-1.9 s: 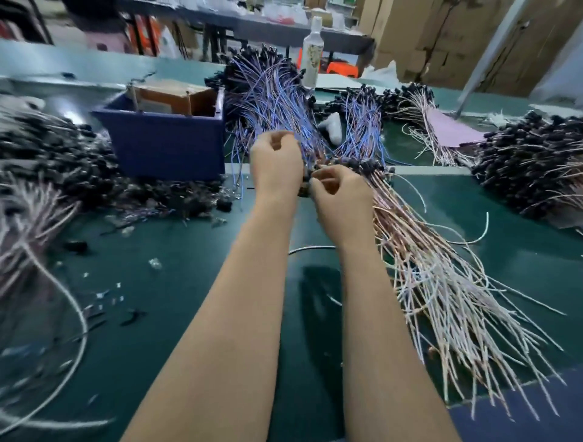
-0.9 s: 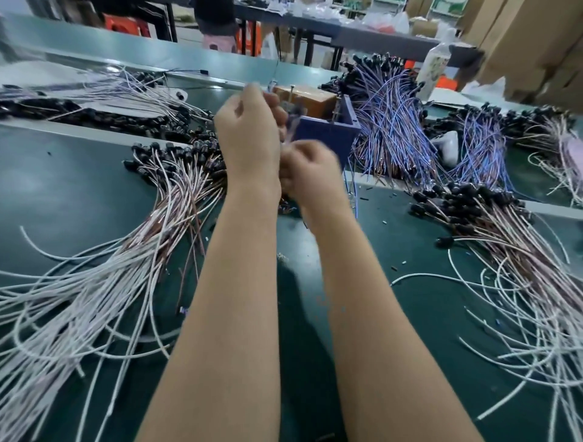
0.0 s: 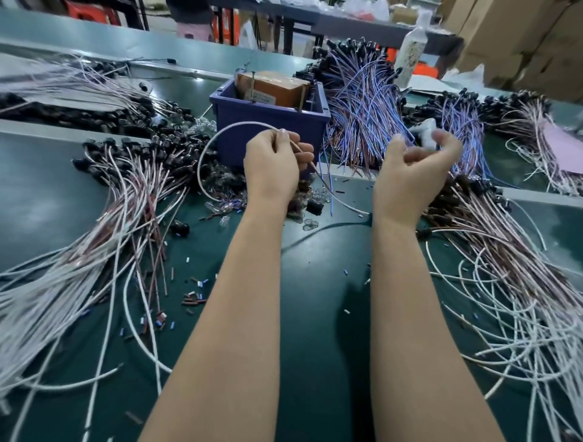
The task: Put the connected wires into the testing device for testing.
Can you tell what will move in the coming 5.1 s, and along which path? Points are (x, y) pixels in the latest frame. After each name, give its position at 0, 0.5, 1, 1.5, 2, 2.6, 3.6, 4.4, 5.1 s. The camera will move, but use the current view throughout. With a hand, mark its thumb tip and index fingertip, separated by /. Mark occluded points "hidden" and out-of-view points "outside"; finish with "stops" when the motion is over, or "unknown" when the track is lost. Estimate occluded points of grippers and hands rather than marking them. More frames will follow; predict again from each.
white and brown wire pair with black bulb socket: (305, 159) (292, 115) (294, 164) (299, 215) (304, 226) (292, 214) (295, 182) (299, 184) (295, 179)
left hand: (277, 131)/(299, 141) (304, 127)/(313, 130) (282, 126)/(298, 131) (327, 158)/(336, 173) (333, 196)/(335, 214) (311, 155)/(319, 169) (267, 131)/(256, 115) (275, 115)/(253, 114) (274, 114)/(259, 115)
right hand: (401, 134)/(426, 130) (309, 132)/(302, 135) (297, 181)/(297, 192) (338, 120)/(323, 135) (365, 127)/(355, 127) (341, 135)/(329, 140) (346, 143)/(341, 136) (335, 149)/(328, 145) (330, 152)/(327, 146)

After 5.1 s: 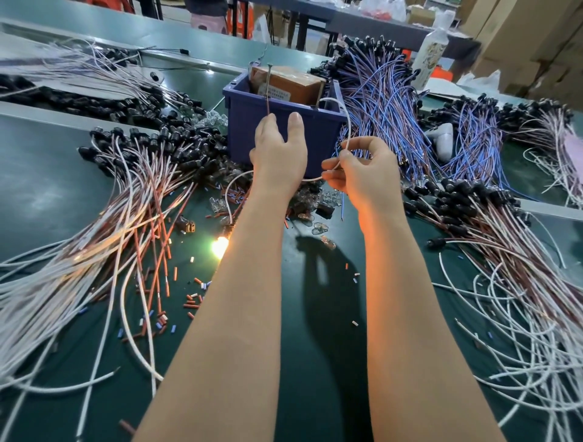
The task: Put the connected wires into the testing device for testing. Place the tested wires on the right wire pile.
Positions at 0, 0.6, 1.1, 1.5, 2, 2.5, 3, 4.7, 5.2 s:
white and brown wire pair with black bulb socket: (308, 180) (258, 170) (269, 175) (332, 198) (417, 115) outside (528, 242) hidden hidden
left hand: (291, 111)/(274, 111) (318, 133)/(318, 145) (329, 160)/(337, 179) (300, 172)/(320, 190) (429, 122)/(440, 158) outside (525, 248)/(540, 256) (238, 94)/(246, 87) (239, 85)/(245, 80)
right hand: (347, 153)/(344, 146) (348, 145)/(343, 144) (353, 153)/(347, 156) (415, 185)/(392, 191) (473, 130)/(454, 125) outside (543, 267)/(527, 257) unknown

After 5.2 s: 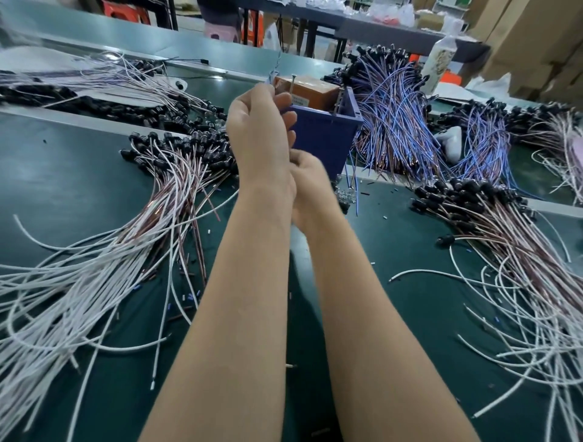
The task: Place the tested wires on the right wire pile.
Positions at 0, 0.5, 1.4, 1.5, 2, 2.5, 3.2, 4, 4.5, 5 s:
white and brown wire pair with black bulb socket: (232, 198) (368, 154) (365, 186) (367, 196) (349, 220) (324, 222) (317, 225) (304, 223) (311, 205) (316, 185)
left hand: (272, 96)/(278, 91) (348, 131)/(343, 172) (357, 200)/(362, 219) (343, 181)/(349, 196) (326, 132)/(346, 143) (348, 172)/(357, 190) (359, 178)/(361, 200) (339, 170)/(345, 193) (313, 127)/(328, 147) (292, 83)/(316, 91)

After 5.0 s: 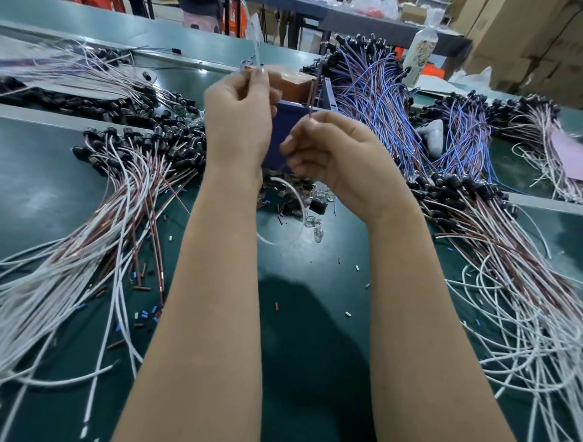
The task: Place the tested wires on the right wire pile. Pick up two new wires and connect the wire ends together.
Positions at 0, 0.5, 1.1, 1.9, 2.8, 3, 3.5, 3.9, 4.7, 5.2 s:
white and brown wire pair with black bulb socket: (287, 185) (292, 211) (282, 217) (286, 214) (265, 232) (262, 218) (435, 234) (570, 222) hidden hidden
left hand: (256, 71)/(282, 80) (242, 125)/(239, 111) (259, 126)/(269, 109) (266, 128)/(279, 116) (293, 109)/(311, 110) (289, 98)/(297, 104) (421, 108)/(419, 139) (525, 174)/(545, 185) (424, 166)/(434, 162) (189, 113)/(196, 103)
right hand: (302, 127)/(295, 137) (324, 162)/(327, 139) (308, 168)/(315, 123) (312, 171)/(301, 131) (244, 248)/(264, 244) (249, 219)/(259, 224) (420, 129)/(408, 151) outside/(582, 238) (493, 193)/(484, 183) unknown

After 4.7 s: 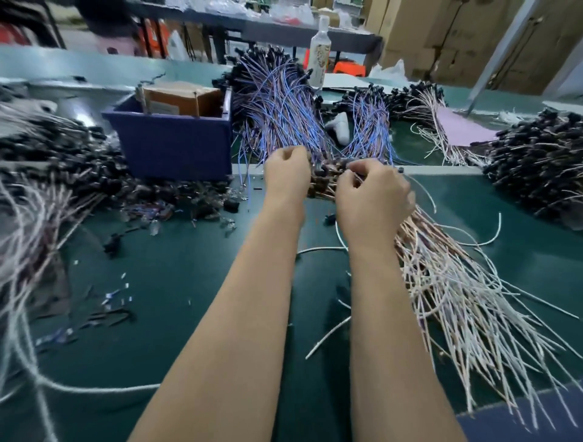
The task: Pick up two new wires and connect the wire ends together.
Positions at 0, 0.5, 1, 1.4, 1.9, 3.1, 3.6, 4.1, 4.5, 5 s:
white and brown wire pair with black bulb socket: hidden hidden (68, 204) (143, 221) (144, 193) (190, 188) (190, 205) (223, 188) (228, 228) (219, 216)
left hand: (301, 155)/(309, 151) (54, 141)/(61, 130) (91, 139)/(121, 150) (189, 159)/(191, 172) (187, 164)/(209, 162) (185, 93)/(193, 120) (219, 105)/(223, 132) (228, 144)/(227, 159) (176, 158)/(183, 163) (180, 158)/(192, 167)

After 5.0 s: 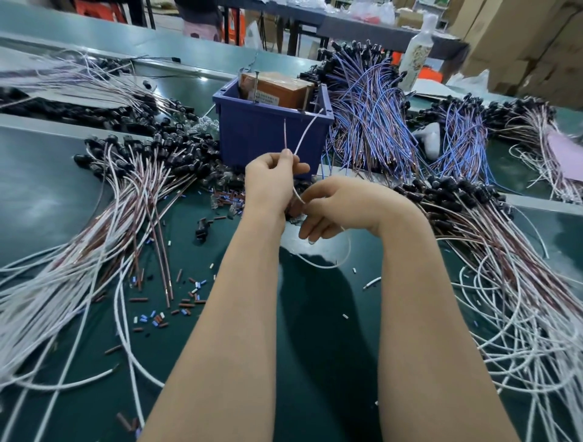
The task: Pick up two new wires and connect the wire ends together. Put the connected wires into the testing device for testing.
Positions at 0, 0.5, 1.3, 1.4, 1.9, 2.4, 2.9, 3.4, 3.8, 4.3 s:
white and brown wire pair with black bulb socket: (314, 219) (322, 215) (339, 218) (341, 217) (330, 217) (319, 215) (312, 192) (300, 202) (315, 197) (302, 195)
left hand: (285, 152)/(297, 163) (312, 157)/(322, 174) (327, 181)/(341, 193) (326, 185)/(341, 195) (336, 175)/(342, 195) (320, 170)/(330, 186) (265, 147)/(280, 152) (287, 148)/(294, 151) (303, 175)/(307, 190) (267, 149)/(270, 156)
right hand: (298, 207)/(291, 220) (349, 144)/(344, 138) (351, 156)/(337, 155) (352, 152)/(339, 148) (346, 149)/(332, 155) (350, 158)/(336, 167) (290, 164)/(284, 190) (294, 170)/(288, 179) (315, 164)/(310, 167) (308, 164)/(310, 134)

